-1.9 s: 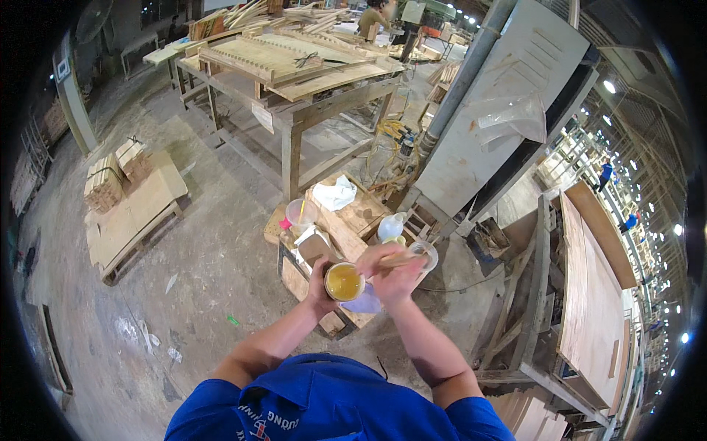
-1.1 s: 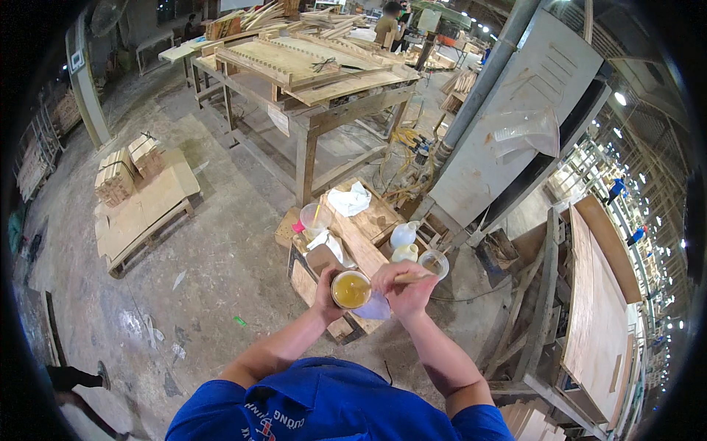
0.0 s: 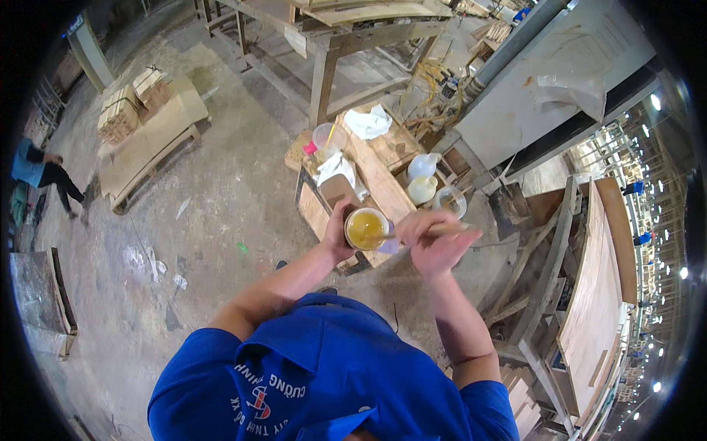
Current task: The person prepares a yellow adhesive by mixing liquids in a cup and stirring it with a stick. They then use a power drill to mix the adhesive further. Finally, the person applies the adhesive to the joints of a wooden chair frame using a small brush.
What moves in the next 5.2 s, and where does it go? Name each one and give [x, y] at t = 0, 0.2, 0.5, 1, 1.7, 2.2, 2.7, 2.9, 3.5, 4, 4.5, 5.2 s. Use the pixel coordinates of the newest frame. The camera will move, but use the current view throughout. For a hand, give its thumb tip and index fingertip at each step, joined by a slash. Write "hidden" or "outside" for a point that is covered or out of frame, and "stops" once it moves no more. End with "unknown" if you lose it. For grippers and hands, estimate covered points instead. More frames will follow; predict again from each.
cup of yellow adhesive: [366, 228] [361, 230] [361, 228] [360, 227] [364, 224] [366, 221] [364, 217] [362, 218] [356, 233] [357, 228] [341, 211] [323, 206]
flat wooden stirring stick: [418, 233] [409, 237] [402, 236] [399, 224] [405, 223] [407, 229] [406, 214] [415, 211] [385, 229] [387, 215] [393, 231] [336, 241]
left hand: [350, 195]/[376, 209] [347, 197]/[373, 212] [345, 196]/[371, 208] [340, 192]/[366, 203] [345, 191]/[370, 203] [347, 187]/[370, 199] [343, 184]/[367, 193] [339, 186]/[364, 195] [346, 197]/[371, 212] [336, 201]/[353, 207] [319, 188]/[335, 190] [298, 184]/[315, 188]
right hand: [490, 232]/[420, 233] [481, 237]/[408, 240] [475, 240]/[403, 242] [478, 232]/[399, 231] [487, 225]/[412, 229] [481, 227]/[408, 228] [476, 226]/[402, 222] [487, 221]/[409, 218] [438, 209]/[379, 243] [470, 210]/[405, 209] [419, 253]/[413, 237] [358, 280]/[351, 255]

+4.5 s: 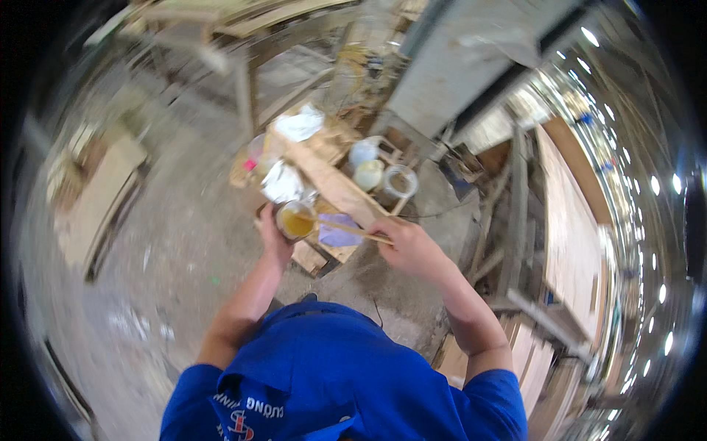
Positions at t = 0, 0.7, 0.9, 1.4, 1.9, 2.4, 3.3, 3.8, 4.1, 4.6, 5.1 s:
cup of yellow adhesive: [296, 220] [277, 221] [275, 227] [278, 233] [271, 234] [277, 236] [283, 239] [291, 247] [292, 248] [309, 244] [387, 257]
flat wooden stirring stick: [351, 229] [299, 254] [297, 261] [304, 263] [304, 286] [307, 275] [303, 281] [305, 284] [308, 274] [330, 290] [424, 311]
left hand: [269, 203]/[285, 201] [248, 205]/[265, 204] [246, 211]/[263, 210] [248, 212]/[272, 210] [243, 212]/[263, 212] [252, 216]/[272, 216] [259, 218]/[275, 221] [269, 222]/[283, 226] [270, 225]/[285, 229] [286, 221]/[303, 228] [367, 236]/[384, 238]
right hand: [382, 244]/[373, 229] [331, 286]/[318, 264] [331, 294]/[318, 273] [330, 288]/[323, 276] [329, 305]/[320, 303] [326, 297]/[319, 295] [332, 310]/[328, 293] [335, 309]/[339, 301] [339, 306]/[334, 285] [356, 332]/[353, 309] [441, 329]/[429, 328]

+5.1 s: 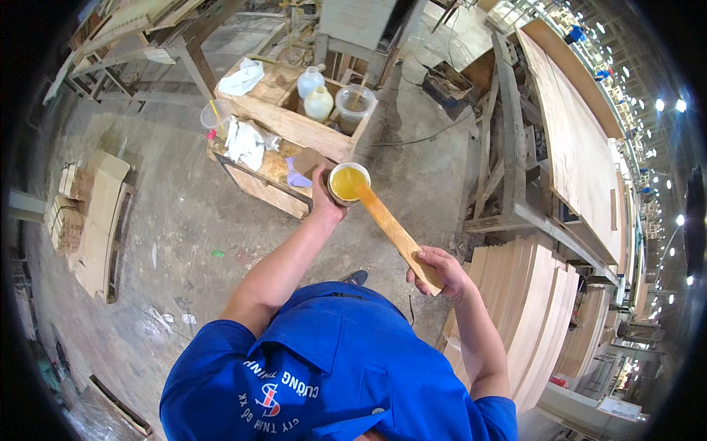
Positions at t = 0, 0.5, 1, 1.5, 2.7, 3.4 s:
cup of yellow adhesive: [349, 183] [372, 183] [372, 154] [353, 147] [463, 37] [443, 47]
flat wooden stirring stick: [395, 234] [421, 201] [411, 146] [373, 92] hidden hidden
left hand: [320, 165]/[343, 163] [345, 161]/[363, 164] [346, 130]/[362, 135] [331, 124]/[355, 124] [456, 28]/[463, 33] [438, 41]/[443, 44]
right hand: [419, 253]/[407, 254] [455, 223]/[448, 215] [440, 161]/[432, 153] [374, 83]/[370, 92] [466, 83]/[466, 83] [445, 74]/[447, 70]

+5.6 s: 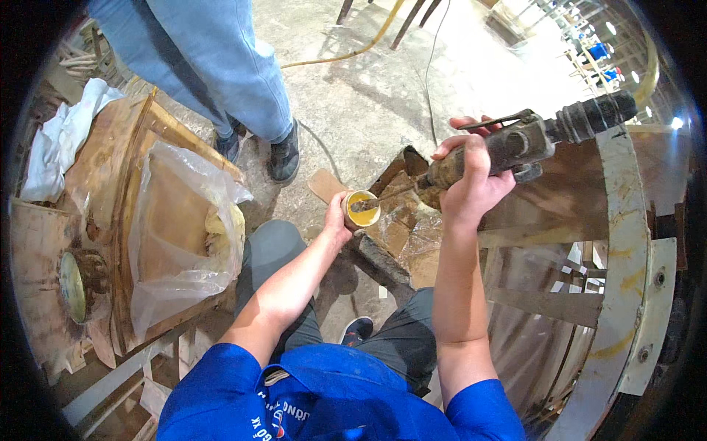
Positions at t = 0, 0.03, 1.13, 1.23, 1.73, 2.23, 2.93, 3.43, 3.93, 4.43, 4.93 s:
cup of yellow adhesive: [361, 209] [362, 209] [377, 215] [374, 211] [370, 213] stops
pneumatic drill with mixing bit: [497, 151] [495, 150] [487, 151] [486, 156] [469, 151] [469, 159] [473, 157] [472, 154] [470, 157] [467, 157] [475, 158]
left hand: [346, 191]/[358, 189] [346, 191]/[358, 190] [363, 197]/[373, 193] [361, 195]/[371, 191] [358, 196]/[367, 193] [359, 195]/[367, 192] [362, 196]/[371, 194] stops
right hand: [474, 135]/[482, 117] [468, 135]/[479, 118] [477, 149]/[445, 127] [499, 161]/[447, 133] [491, 167]/[429, 129] [499, 186]/[430, 146] [508, 180]/[438, 142] [512, 175]/[438, 142] [505, 179]/[436, 144] [498, 182]/[428, 147] [508, 181]/[437, 145]

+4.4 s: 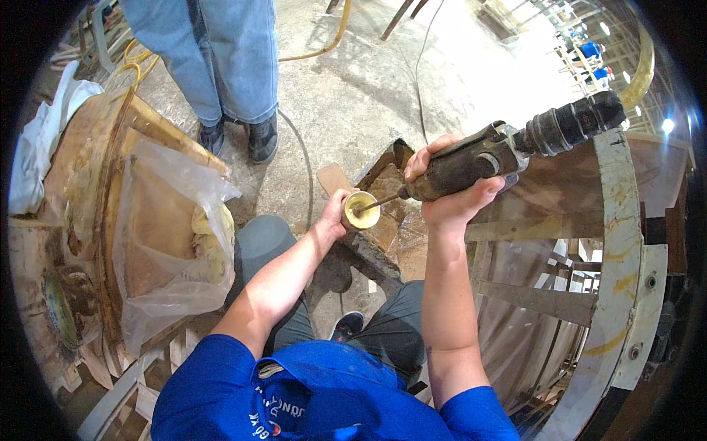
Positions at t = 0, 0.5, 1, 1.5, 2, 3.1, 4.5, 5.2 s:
pneumatic drill with mixing bit: [475, 161] [482, 161] [471, 176] [479, 177] [480, 172] [479, 168] [477, 175] [463, 164]
right hand: [510, 190]/[433, 148] [518, 188]/[442, 145] [487, 202]/[431, 140] [509, 201]/[446, 158] [510, 194]/[442, 152] [503, 188]/[443, 153] [500, 198]/[441, 155] [486, 182]/[435, 148]

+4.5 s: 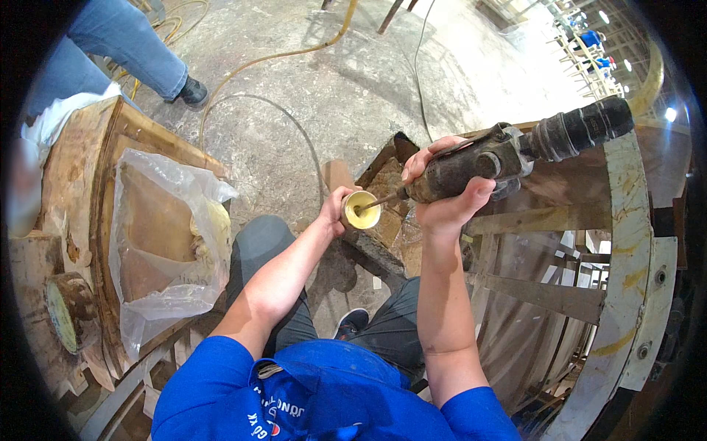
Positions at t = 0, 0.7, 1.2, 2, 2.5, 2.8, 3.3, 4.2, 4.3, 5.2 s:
pneumatic drill with mixing bit: [473, 164] [455, 153] [474, 157] [471, 155] [474, 158] [475, 159] [476, 159] [474, 154] [473, 151] [466, 154]
right hand: [497, 188]/[434, 145] [481, 171]/[425, 137] [510, 180]/[431, 143] [507, 179]/[431, 143] [507, 182]/[435, 144] [507, 183]/[434, 143] [508, 183]/[436, 143] [508, 175]/[436, 137] [507, 174]/[436, 134] [498, 174]/[432, 135]

